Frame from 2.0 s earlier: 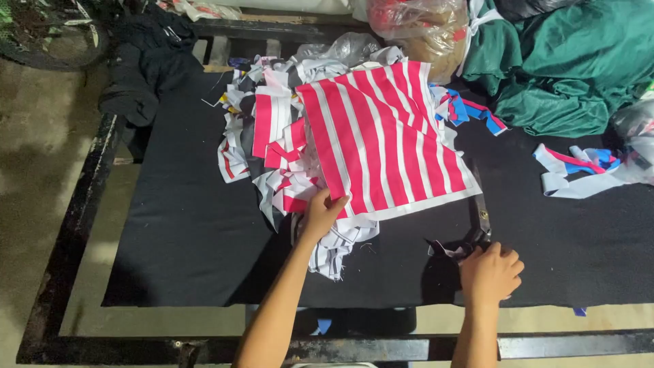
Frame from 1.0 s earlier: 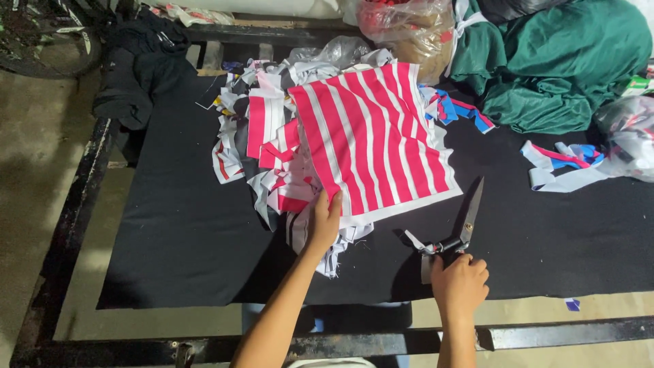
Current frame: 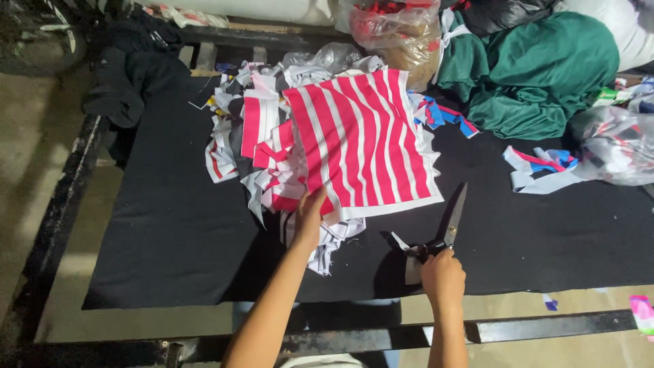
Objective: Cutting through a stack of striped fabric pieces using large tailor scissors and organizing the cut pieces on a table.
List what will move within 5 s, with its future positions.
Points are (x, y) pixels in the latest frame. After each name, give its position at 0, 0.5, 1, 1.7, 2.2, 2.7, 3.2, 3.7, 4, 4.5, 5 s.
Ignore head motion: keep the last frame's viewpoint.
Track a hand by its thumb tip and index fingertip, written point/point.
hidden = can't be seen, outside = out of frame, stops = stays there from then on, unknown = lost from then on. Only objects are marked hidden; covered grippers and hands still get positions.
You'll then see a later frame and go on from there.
large tailor scissors: (450, 238) (446, 246) (445, 248) (430, 253) (371, 269) (357, 258) (353, 254) (355, 251) (359, 249) (355, 247) (352, 248)
left hand: (324, 188)/(308, 189) (337, 198)/(330, 200) (335, 195)/(336, 197) (338, 171)/(327, 169) (351, 155)/(349, 157) (338, 169)/(334, 183) (334, 182)/(333, 175) (333, 185)/(332, 177) (344, 190)/(337, 202) (333, 187)/(332, 186) (329, 186)/(329, 182)
right hand: (433, 258)/(443, 261) (411, 260)/(433, 278) (414, 264)/(433, 275) (437, 312)/(412, 274) (377, 296)/(356, 296) (366, 311)/(345, 285) (358, 306)/(346, 292) (355, 298)/(348, 288) (362, 299)/(344, 274) (353, 285)/(347, 280) (353, 287)/(346, 284)

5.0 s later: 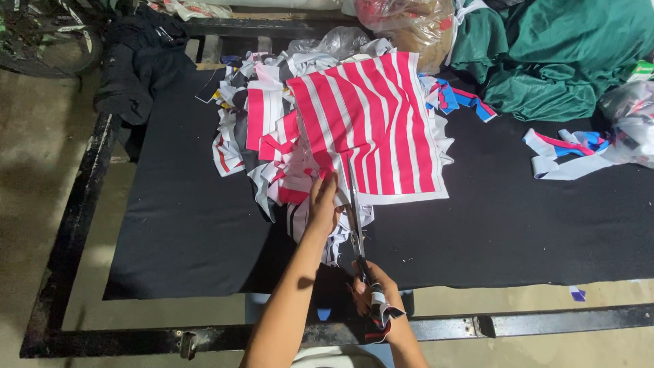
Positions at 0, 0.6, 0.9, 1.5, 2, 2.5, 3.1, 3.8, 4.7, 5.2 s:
right hand: (357, 279)/(350, 276) (352, 281)/(348, 272) (352, 281)/(347, 270) (353, 283)/(347, 270) (350, 282)/(346, 272) (349, 281)/(347, 271) stops

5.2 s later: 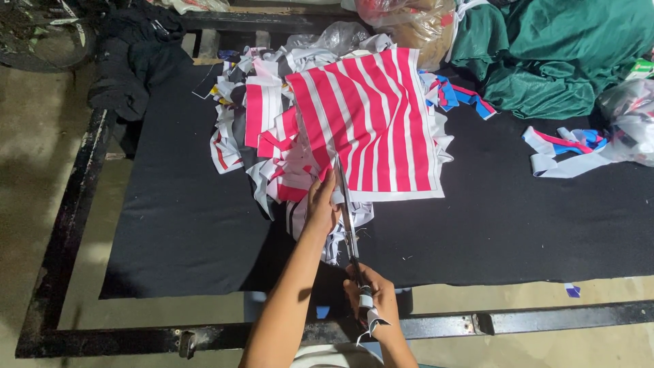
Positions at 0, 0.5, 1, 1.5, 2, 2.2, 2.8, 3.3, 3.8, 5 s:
large tailor scissors: (352, 239) (350, 240) (378, 265) (498, 212) (487, 195) stops
left hand: (330, 175)/(328, 174) (330, 175)/(328, 174) (327, 172)/(334, 175) (327, 170)/(334, 165) (348, 176)/(343, 174) (348, 175)/(346, 175) (346, 172)/(340, 175) (343, 173)/(337, 168) (341, 169)/(335, 165) (347, 177)/(341, 179)
right hand: (344, 278)/(345, 281) (345, 280)/(344, 280) (384, 316)/(377, 300) (476, 230)/(491, 244) (467, 216)/(499, 210) (418, 192)/(431, 177) (438, 181)/(434, 179) (435, 184)/(439, 167) (394, 189)/(393, 187) (406, 183)/(402, 182)

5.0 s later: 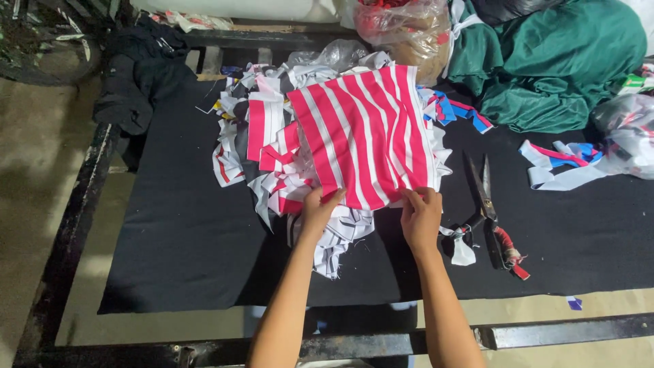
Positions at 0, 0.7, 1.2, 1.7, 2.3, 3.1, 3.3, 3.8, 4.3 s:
pink and white striped fabric: (366, 138) (360, 167) (360, 180) (414, 16) (361, 128) stops
large tailor scissors: (487, 209) (487, 209) (487, 209) (487, 209) (487, 209) (485, 206) (486, 206) (482, 208) (467, 210)
left hand: (347, 189)/(342, 192) (325, 214)/(323, 223) (320, 223)/(316, 219) (320, 19)/(312, 42) (323, 178)/(318, 178) (338, 190)/(331, 185) stops
right hand: (406, 195)/(402, 194) (425, 240)/(427, 236) (432, 268)/(427, 256) (528, 20)/(521, 24) (443, 164)/(441, 153) (478, 216)/(494, 211) (474, 222)/(487, 225) (467, 225)/(481, 223) (461, 246)/(467, 240)

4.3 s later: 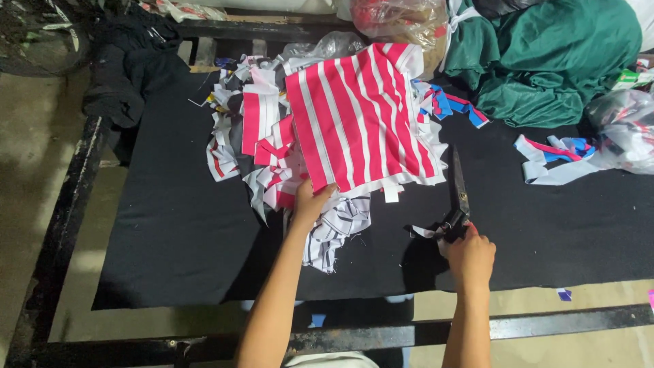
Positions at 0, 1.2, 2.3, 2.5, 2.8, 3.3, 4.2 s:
large tailor scissors: (463, 203) (444, 228) (372, 241) (371, 244) (365, 256) (364, 257) (362, 251)
left hand: (336, 185)/(329, 179) (324, 172)/(324, 173) (324, 170)/(327, 166) (324, 170)/(328, 166) (320, 171)/(325, 172) (317, 167)/(318, 163) (315, 166)/(314, 163)
right hand: (457, 239)/(462, 234) (478, 240)/(433, 243) (406, 284)/(362, 298) (405, 295)/(363, 297) (388, 310)/(383, 316) (376, 308)/(360, 309) (368, 298)/(358, 300)

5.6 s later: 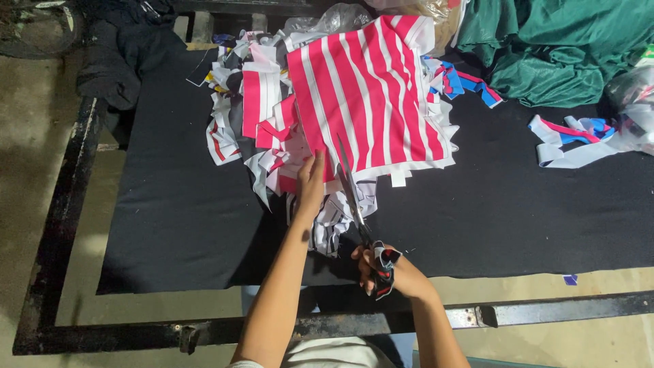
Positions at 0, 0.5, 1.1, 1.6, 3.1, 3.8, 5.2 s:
large tailor scissors: (357, 214) (346, 209) (340, 203) stops
left hand: (319, 153)/(320, 151) (318, 159)/(322, 162) (321, 155)/(321, 169) (326, 158)/(326, 161) stops
right hand: (364, 253)/(354, 260) (345, 251)/(346, 260) (342, 248)/(342, 255) (341, 242)/(342, 253) (339, 246)/(344, 257) (340, 240)/(345, 256) (341, 239)/(348, 259)

